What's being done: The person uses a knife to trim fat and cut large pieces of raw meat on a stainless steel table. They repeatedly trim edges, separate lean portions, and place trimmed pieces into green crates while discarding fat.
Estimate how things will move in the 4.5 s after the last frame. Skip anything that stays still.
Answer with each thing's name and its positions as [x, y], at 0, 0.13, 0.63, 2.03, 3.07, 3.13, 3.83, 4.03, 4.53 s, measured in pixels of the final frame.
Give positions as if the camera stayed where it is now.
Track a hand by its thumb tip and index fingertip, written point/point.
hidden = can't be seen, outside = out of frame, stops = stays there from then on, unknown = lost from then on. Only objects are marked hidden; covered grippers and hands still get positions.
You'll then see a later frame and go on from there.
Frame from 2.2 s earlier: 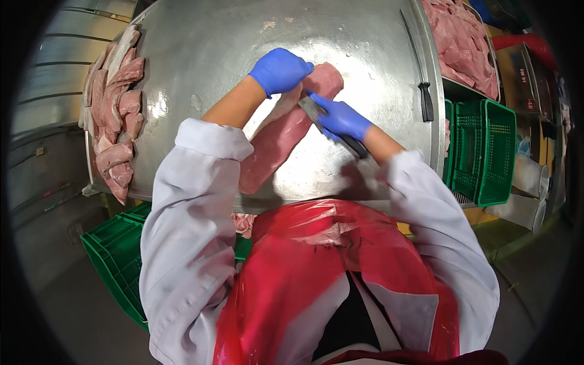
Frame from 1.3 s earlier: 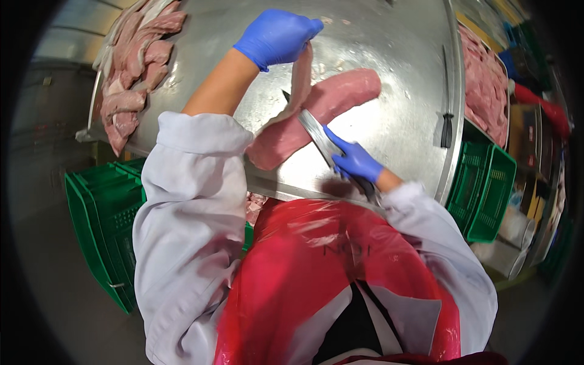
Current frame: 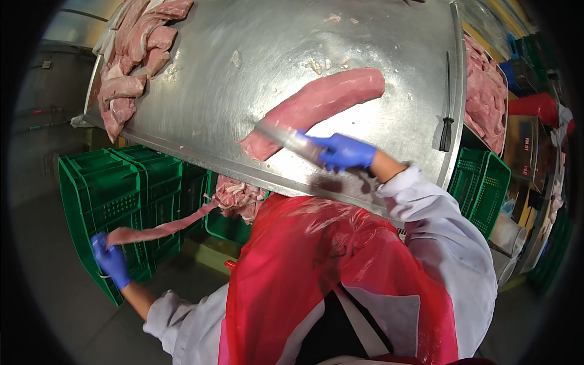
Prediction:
black-handled butcher knife: [306, 147] [350, 99] [369, 96] [371, 137] [391, 121] [392, 121] [307, 155] [324, 117] [348, 96]
long pink pork loin: [310, 104] [310, 104] [309, 96] [278, 111] [298, 120] [298, 120] [298, 120] [298, 120] [313, 108]
long thin meat strip: [164, 229] [192, 208] hidden hidden hidden hidden hidden hidden hidden
left hand: [106, 241]/[103, 234] [150, 205]/[143, 194] [262, 117]/[261, 98] [304, 158]/[301, 143] [374, 142]/[394, 118] [373, 143]/[391, 117] [205, 198]/[183, 191] [220, 151]/[202, 133] [275, 107]/[277, 85]
right hand: [320, 156]/[303, 134] [350, 106]/[346, 79] [366, 101]/[376, 77] [373, 153]/[380, 126] [395, 150]/[396, 127] [391, 148]/[391, 125] [320, 160]/[314, 148] [318, 132]/[319, 130] [343, 106]/[346, 109]

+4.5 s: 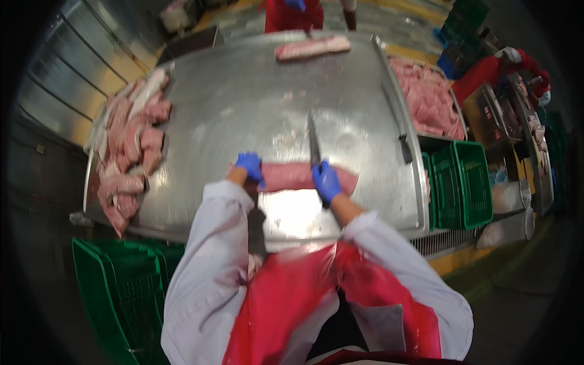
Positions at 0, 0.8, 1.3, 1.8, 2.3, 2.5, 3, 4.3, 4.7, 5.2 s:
black-handled butcher knife: [316, 157] [321, 204] [363, 225] [427, 214] [436, 212] [439, 206] [438, 208] [341, 174] [345, 175] [346, 184]
long pink pork loin: [292, 176] [308, 180] [335, 168] [335, 168] [328, 168] [339, 182] [451, 84] hidden hidden hidden
cut half of pork loin: hidden hidden [260, 194] [436, 64] hidden hidden hidden hidden hidden hidden
pork loin with fat layer: hidden hidden hidden hidden hidden hidden hidden [119, 188] [127, 190] [135, 191]
left hand: [262, 185]/[259, 167] [290, 188]/[282, 178] [259, 188]/[261, 179] [409, 55]/[407, 61] [323, 183]/[315, 163] [339, 180]/[334, 170] [435, 87]/[421, 86] [141, 181]/[134, 201] [139, 182]/[138, 197] [160, 195]/[160, 204]
right hand: [314, 166]/[319, 168] [331, 222]/[325, 194] [366, 246]/[373, 221] [426, 231]/[434, 208] [435, 236]/[444, 216] [437, 228]/[446, 208] [434, 230]/[444, 211] [354, 195]/[347, 167] [358, 198]/[353, 172] [358, 203]/[353, 176]

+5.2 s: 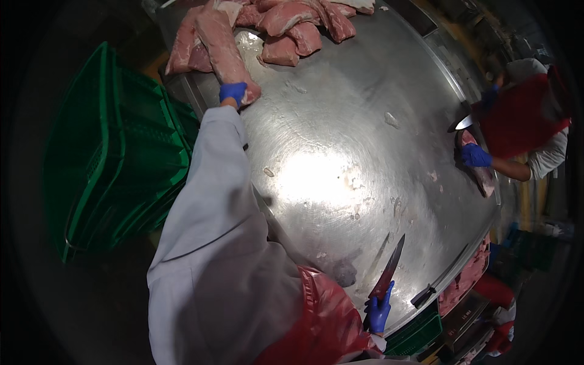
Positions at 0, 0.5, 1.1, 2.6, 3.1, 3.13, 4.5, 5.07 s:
black-handled butcher knife: [385, 278] [394, 277] [404, 226] [398, 264] [384, 237] [384, 234] [356, 289] [352, 293]
pork loin with fat layer: [224, 53] [318, 176] [381, 242] [388, 243] [391, 237] [392, 239] [380, 250] [380, 250]
left hand: [242, 85]/[230, 88] [323, 210]/[310, 185] [352, 248]/[351, 230] [379, 230]/[371, 229] [377, 227]/[370, 228] [377, 228]/[370, 229] [360, 223]/[352, 224] [352, 223]/[350, 226]
right hand: [376, 297]/[395, 280] [383, 294]/[393, 283] [398, 240]/[412, 219] [385, 284]/[407, 265] [379, 257]/[390, 235] [379, 255]/[391, 234] [343, 312]/[361, 294] [342, 311]/[358, 294]

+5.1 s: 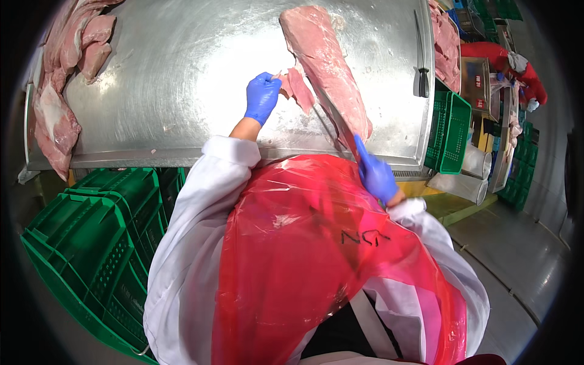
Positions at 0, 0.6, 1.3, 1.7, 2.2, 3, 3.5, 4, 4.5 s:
black-handled butcher knife: [349, 137] [364, 100] [413, 130] [414, 136] [400, 94] [350, 53] [359, 95] [390, 91] [351, 103]
pork loin with fat layer: [328, 75] [328, 75] [344, 82] [363, 74] [360, 90] [365, 89] [355, 93] [364, 98] [364, 100]
small flap of meat trimming: [297, 89] [192, 119] hidden hidden hidden hidden hidden hidden hidden
left hand: [280, 80]/[280, 84] [183, 153]/[185, 148] [328, 98]/[347, 72] [331, 90]/[330, 52] [341, 73]/[335, 70] [313, 118]/[299, 104] [295, 124]/[293, 120] [339, 66]/[326, 62] [317, 61]/[311, 65]
right hand: [358, 161]/[355, 133] [371, 116]/[368, 87] [411, 140]/[421, 117] [410, 143]/[423, 125] [396, 108]/[406, 87] [352, 57]/[353, 34] [363, 108]/[364, 80] [385, 101]/[399, 79] [355, 108]/[349, 80]

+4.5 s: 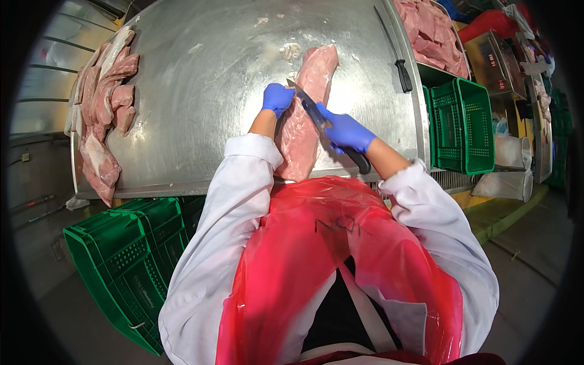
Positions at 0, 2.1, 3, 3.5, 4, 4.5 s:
black-handled butcher knife: [321, 120] [296, 169] [375, 111] [421, 164] [415, 147] [402, 127]
pork loin with fat layer: [306, 114] [306, 114] [306, 102] [291, 100] [303, 95] [332, 94]
left hand: [293, 90]/[291, 96] [168, 105]/[168, 111] [302, 128]/[280, 102] [273, 74]/[262, 65] [304, 81]/[294, 67] [330, 76]/[321, 69]
right hand: [323, 124]/[317, 99] [300, 170]/[275, 147] [380, 132]/[381, 101] [418, 173]/[429, 151] [414, 158]/[422, 135] [401, 136]/[406, 114]

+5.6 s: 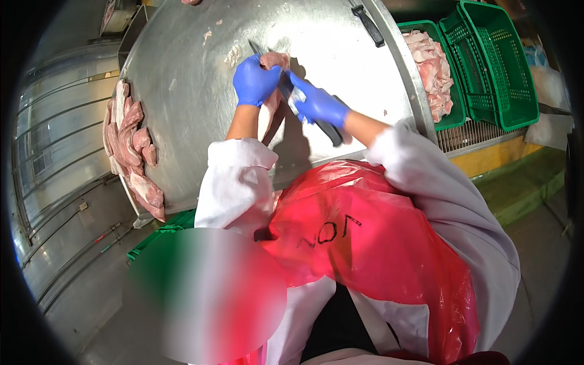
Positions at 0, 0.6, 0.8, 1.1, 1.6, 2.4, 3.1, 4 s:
black-handled butcher knife: [292, 91] [291, 115] [268, 95] [261, 106] [260, 118] [257, 142] [237, 159] hidden
pork loin with fat layer: [272, 105] [263, 107] [261, 107] [253, 111] [239, 127] stops
long white fat strip: hidden [245, 106] [242, 103] [233, 110] [240, 115] [250, 89] [265, 79] hidden
left hand: [278, 67]/[266, 64] [242, 62]/[243, 55] [228, 64]/[232, 59] [207, 62]/[208, 57] [213, 60]/[204, 55] [175, 69]/[166, 75] [181, 101]/[171, 99] [54, 159]/[57, 133]
right hand: [296, 101]/[287, 73] [296, 118]/[278, 91] [274, 107]/[258, 83] [273, 116]/[255, 90] [267, 125]/[259, 107] [260, 148]/[255, 141] [237, 171]/[236, 144] [227, 200]/[214, 187]

